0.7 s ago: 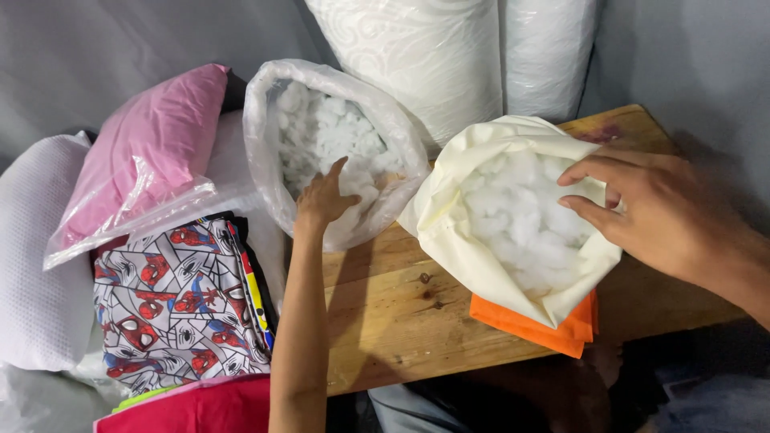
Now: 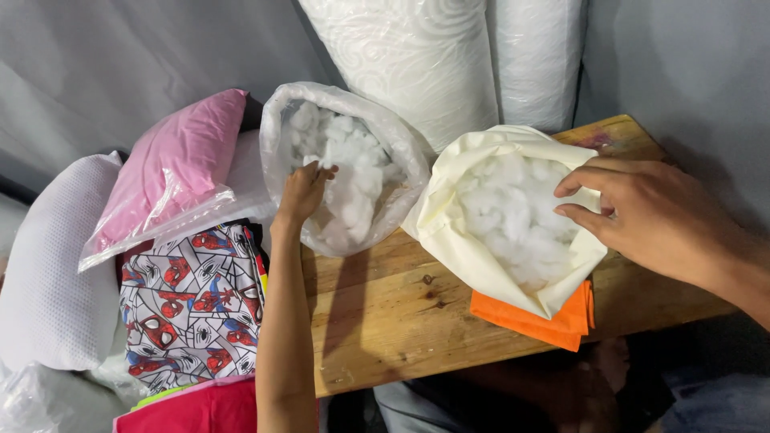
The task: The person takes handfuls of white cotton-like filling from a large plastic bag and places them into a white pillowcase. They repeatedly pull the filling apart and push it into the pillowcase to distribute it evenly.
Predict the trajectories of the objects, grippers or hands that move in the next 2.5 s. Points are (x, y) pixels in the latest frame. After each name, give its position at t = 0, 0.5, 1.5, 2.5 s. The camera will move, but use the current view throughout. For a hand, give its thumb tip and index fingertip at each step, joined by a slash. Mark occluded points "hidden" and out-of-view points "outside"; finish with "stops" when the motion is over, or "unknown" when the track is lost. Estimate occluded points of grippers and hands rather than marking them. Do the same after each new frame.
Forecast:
clump of white cotton filling: (320, 159) (316, 172) (302, 148) (309, 126)
left hand: (326, 168)/(328, 180) (325, 187)/(323, 187) (303, 165)/(304, 153) (316, 135)/(319, 136)
right hand: (565, 215)/(565, 199) (563, 219)/(562, 207) (557, 223)/(558, 208) (550, 225)/(552, 213)

